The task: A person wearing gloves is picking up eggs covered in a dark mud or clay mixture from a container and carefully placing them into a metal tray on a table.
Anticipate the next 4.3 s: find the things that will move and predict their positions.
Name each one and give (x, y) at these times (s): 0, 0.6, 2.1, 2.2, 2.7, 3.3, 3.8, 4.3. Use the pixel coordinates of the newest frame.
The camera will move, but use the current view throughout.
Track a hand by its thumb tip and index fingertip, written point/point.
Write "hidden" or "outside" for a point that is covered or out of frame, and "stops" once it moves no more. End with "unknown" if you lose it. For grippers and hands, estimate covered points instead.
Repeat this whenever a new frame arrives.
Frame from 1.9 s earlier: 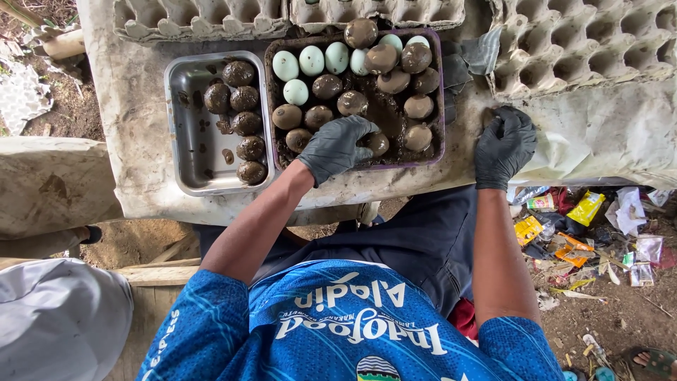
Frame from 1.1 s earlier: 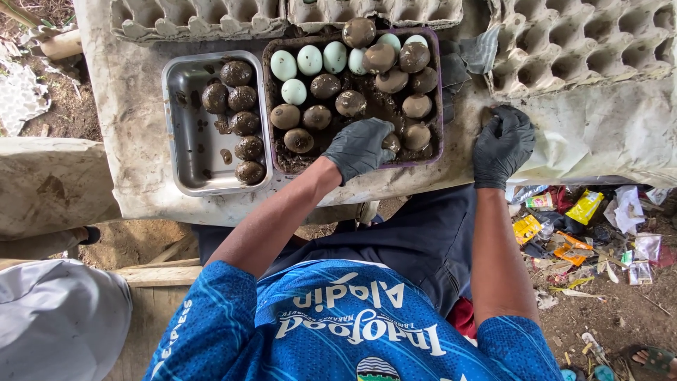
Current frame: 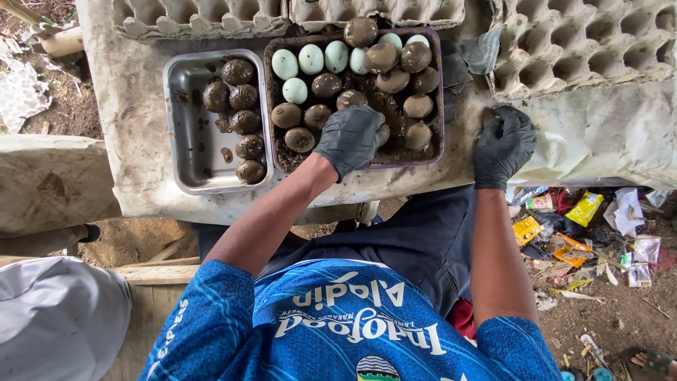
mud-coated egg: (381, 133) (384, 136) (355, 146) (355, 146) (378, 138) (385, 139) (383, 143) (379, 129)
left hand: (389, 132)/(373, 132) (389, 137)/(389, 127) (348, 154)/(343, 131) (356, 154)/(349, 132) (383, 147)/(381, 124) (393, 150)/(385, 125) (385, 152)/(382, 126) (385, 141)/(377, 122)

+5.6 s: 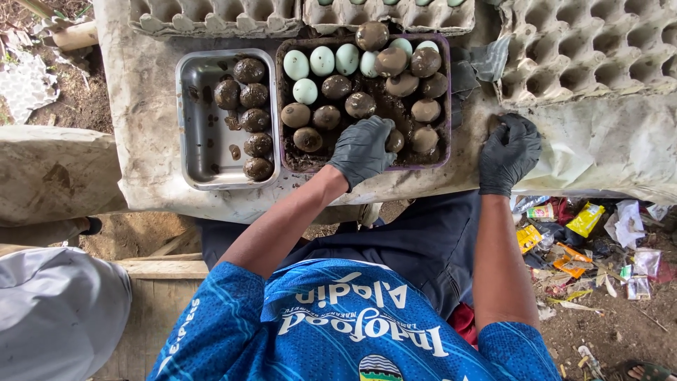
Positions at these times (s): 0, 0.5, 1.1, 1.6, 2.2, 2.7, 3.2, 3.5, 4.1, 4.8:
mud-coated egg: (392, 141) (394, 144) (299, 120) (223, 117) (224, 99) (223, 99) (235, 109) stops
mud-coated egg: (360, 105) (360, 105) (360, 105) (360, 105) (360, 105) (360, 105) (360, 105) (367, 106) (374, 113) (383, 139)
mud-coated egg: (226, 94) (226, 94) (226, 94) (230, 91) (226, 73) stops
left hand: (395, 158)/(392, 132) (398, 157)/(392, 136) (316, 132)/(313, 117) (241, 133)/(226, 103) (234, 114)/(221, 85) (234, 117)/(219, 83) (328, 117)/(318, 95) (363, 117)/(360, 93) (374, 124)/(371, 103) (387, 154)/(385, 122)

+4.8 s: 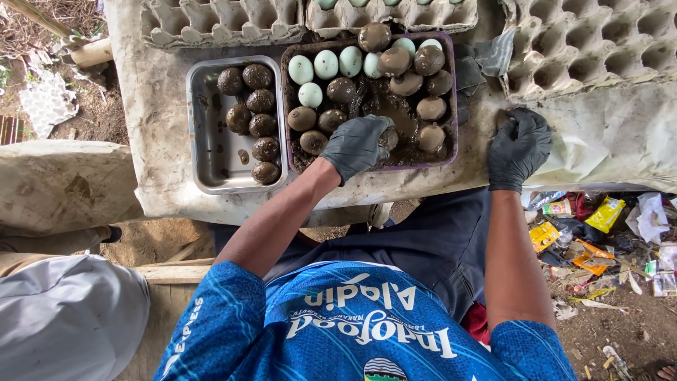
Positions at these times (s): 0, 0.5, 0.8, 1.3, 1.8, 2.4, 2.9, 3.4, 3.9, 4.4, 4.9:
mud-coated egg: (387, 139) (388, 146) (390, 132) (378, 141) (393, 138) (391, 136) (386, 136) (402, 139) (403, 132) (405, 124) (403, 136)
left hand: (392, 153)/(388, 121) (394, 155)/(394, 132) (386, 148)/(380, 124) (376, 162)/(373, 136) (400, 152)/(394, 126) (394, 149)/(390, 122) (395, 143)/(389, 123) (414, 142)/(408, 122) (412, 139)/(406, 116) (412, 134)/(399, 117) (413, 144)/(400, 116)

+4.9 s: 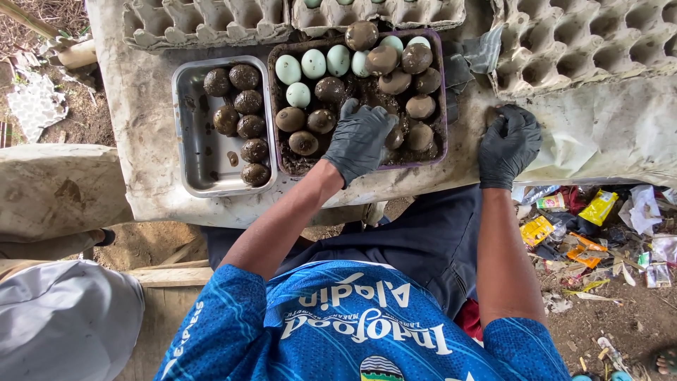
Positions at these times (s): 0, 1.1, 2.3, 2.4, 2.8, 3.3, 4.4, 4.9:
mud-coated egg: (394, 135) (384, 132) (383, 129) (382, 129) (383, 128) (384, 137) (286, 115) (229, 140)
left hand: (404, 144)/(390, 115) (389, 132)/(380, 127) (378, 127)/(373, 118) (373, 116)/(369, 110) (380, 147)/(376, 114) (384, 155)/(377, 127) (305, 120)/(296, 113) (244, 150)/(224, 123)

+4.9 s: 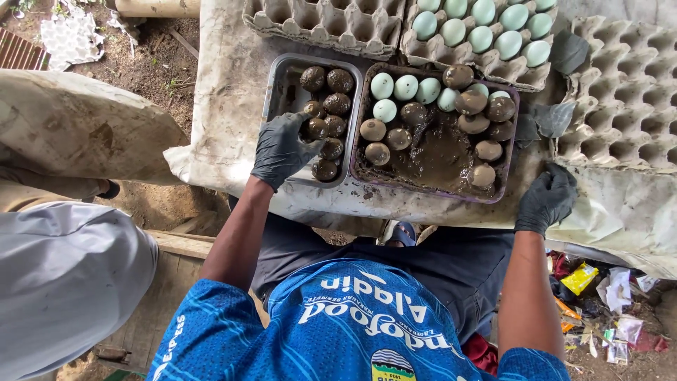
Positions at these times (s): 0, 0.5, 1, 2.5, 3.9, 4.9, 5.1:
mud-coated egg: (414, 113) (414, 113) (414, 113) (414, 113) (440, 172) (435, 171) (440, 168)
left hand: (322, 140)/(313, 111) (326, 146)/(303, 133) (309, 141)/(308, 116) (401, 127)/(395, 110) (435, 149)/(427, 169) (430, 173)/(428, 163) (429, 180)/(429, 158)

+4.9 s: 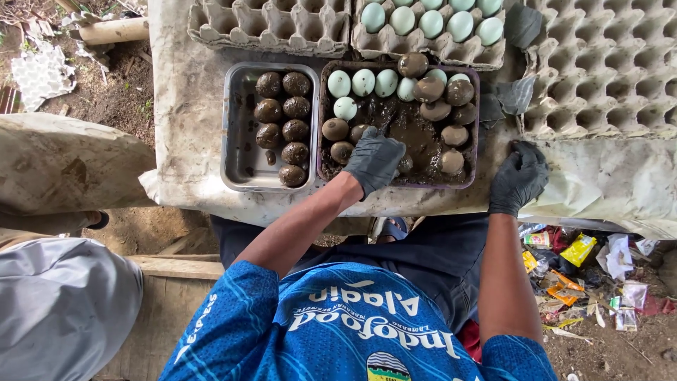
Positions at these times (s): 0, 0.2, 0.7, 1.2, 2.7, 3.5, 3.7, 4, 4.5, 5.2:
mud-coated egg: (404, 163) (407, 159) (418, 156) (408, 152) (422, 152) (417, 156) hidden hidden hidden hidden
left hand: (400, 165)/(397, 155) (400, 172)/(396, 150) (416, 165)/(413, 144) (408, 160)/(406, 140) (424, 158)/(420, 142) (415, 162)/(416, 148) (419, 166)/(419, 152) (402, 166)/(398, 150) (412, 160)/(411, 146) (412, 165)/(407, 150)

